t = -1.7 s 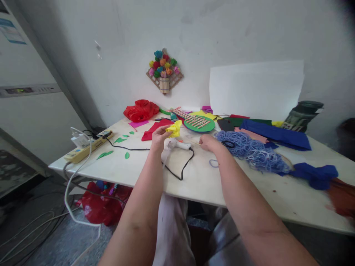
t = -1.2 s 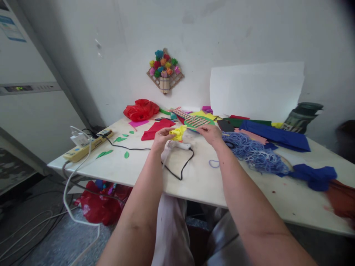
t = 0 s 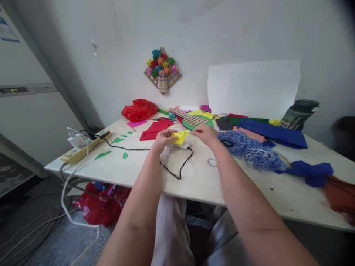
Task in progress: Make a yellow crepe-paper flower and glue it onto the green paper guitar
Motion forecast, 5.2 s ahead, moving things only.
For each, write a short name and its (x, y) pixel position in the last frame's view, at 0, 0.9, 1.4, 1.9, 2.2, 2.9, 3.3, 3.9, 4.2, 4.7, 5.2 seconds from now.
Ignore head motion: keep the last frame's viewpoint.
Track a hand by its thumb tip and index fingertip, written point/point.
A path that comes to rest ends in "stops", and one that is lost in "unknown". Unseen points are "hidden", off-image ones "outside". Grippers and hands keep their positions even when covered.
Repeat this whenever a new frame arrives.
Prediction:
yellow crepe-paper flower: (180, 137) (181, 137) (181, 136) (177, 133) (179, 134) (183, 139) (182, 144) (179, 143) stops
left hand: (178, 138)/(177, 132) (179, 139)/(178, 131) (178, 138)/(177, 131) (175, 135)/(172, 123) (177, 135)/(170, 122) (178, 136)/(180, 126) (179, 131)/(180, 135) (179, 134)/(177, 138) (180, 134)/(178, 137) (180, 133)/(177, 137) (181, 135)/(180, 138)
right hand: (191, 132)/(191, 133) (192, 133)/(193, 135) (191, 133)/(194, 134) (195, 131)/(196, 132) (191, 128)/(195, 135) (189, 131)/(196, 134) (184, 133)/(191, 137) (182, 133)/(186, 137) (181, 133)/(187, 137) (184, 130)/(182, 134) (184, 134)/(180, 136)

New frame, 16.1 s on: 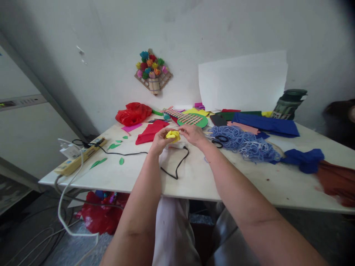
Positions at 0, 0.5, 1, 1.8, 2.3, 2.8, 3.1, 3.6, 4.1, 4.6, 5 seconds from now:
yellow crepe-paper flower: (173, 136) (173, 136) (173, 136) (173, 139) (174, 143) (166, 134) (162, 132) (162, 132) (166, 133) stops
thin wooden stick: (179, 131) (180, 131) (180, 131) (179, 133) (178, 134) (170, 125) (167, 123) (170, 128) stops
white hot glue gun: (170, 146) (170, 146) (170, 146) (170, 146) (170, 146) (170, 146) (166, 144) (183, 132) (183, 126) stops
left hand: (176, 138)/(174, 131) (176, 139)/(175, 130) (176, 139)/(175, 130) (169, 130)/(174, 131) (173, 135)/(173, 138) (162, 127)/(163, 129) (157, 127)/(159, 128) (156, 128)/(157, 129) (162, 129)/(163, 130) (164, 129)/(165, 131) (163, 128)/(165, 132)
right hand: (180, 132)/(176, 130) (180, 132)/(178, 132) (181, 132)/(178, 131) (181, 134)/(176, 133) (181, 136)/(176, 135) (179, 134)/(180, 137) (176, 149)/(172, 141) (189, 136)/(190, 134) (184, 134)/(189, 135) stops

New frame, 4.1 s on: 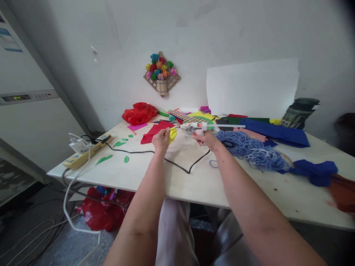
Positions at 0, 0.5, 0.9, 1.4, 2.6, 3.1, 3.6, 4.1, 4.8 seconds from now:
yellow crepe-paper flower: (172, 134) (174, 137) (174, 135) (172, 136) (162, 131) (171, 134) (177, 141) (179, 142) (178, 139)
thin wooden stick: (179, 129) (178, 130) (177, 129) (176, 127) (170, 110) (184, 114) (186, 133) stops
white hot glue gun: (195, 129) (195, 130) (192, 131) (190, 131) (182, 140) (179, 145) (184, 146) stops
left hand: (168, 130)/(169, 131) (171, 130)/(172, 132) (170, 129)/(171, 133) (169, 129)/(170, 133) (158, 129)/(158, 130) (168, 133)/(167, 132) (176, 135)/(175, 134) (178, 134)/(179, 136) (180, 142)/(178, 131)
right hand: (191, 136)/(196, 138) (191, 138)/(196, 139) (190, 139)/(194, 139) (188, 138)/(189, 135) (186, 145)/(184, 138) (182, 148)/(179, 141) (186, 133)/(185, 126) (185, 137)/(182, 135) (187, 135)/(187, 133)

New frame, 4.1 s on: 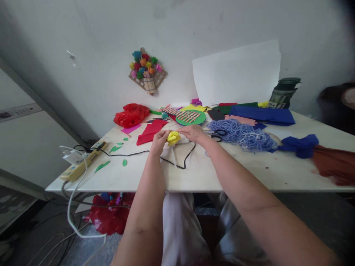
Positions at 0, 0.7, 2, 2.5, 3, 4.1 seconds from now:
yellow crepe-paper flower: (174, 138) (172, 135) (167, 134) (166, 131) (168, 132) (175, 133)
thin wooden stick: (180, 131) (180, 129) (183, 126) (176, 127) (173, 127) (182, 123)
left hand: (171, 130)/(173, 132) (174, 138)/(171, 128) (170, 134)/(167, 126) (167, 131)/(162, 125) (169, 131)/(164, 125) (174, 134)/(170, 126)
right hand: (179, 132)/(175, 131) (180, 130)/(180, 128) (188, 126)/(189, 126) (177, 131)/(179, 133) (174, 134)/(173, 133) (182, 126)/(184, 130)

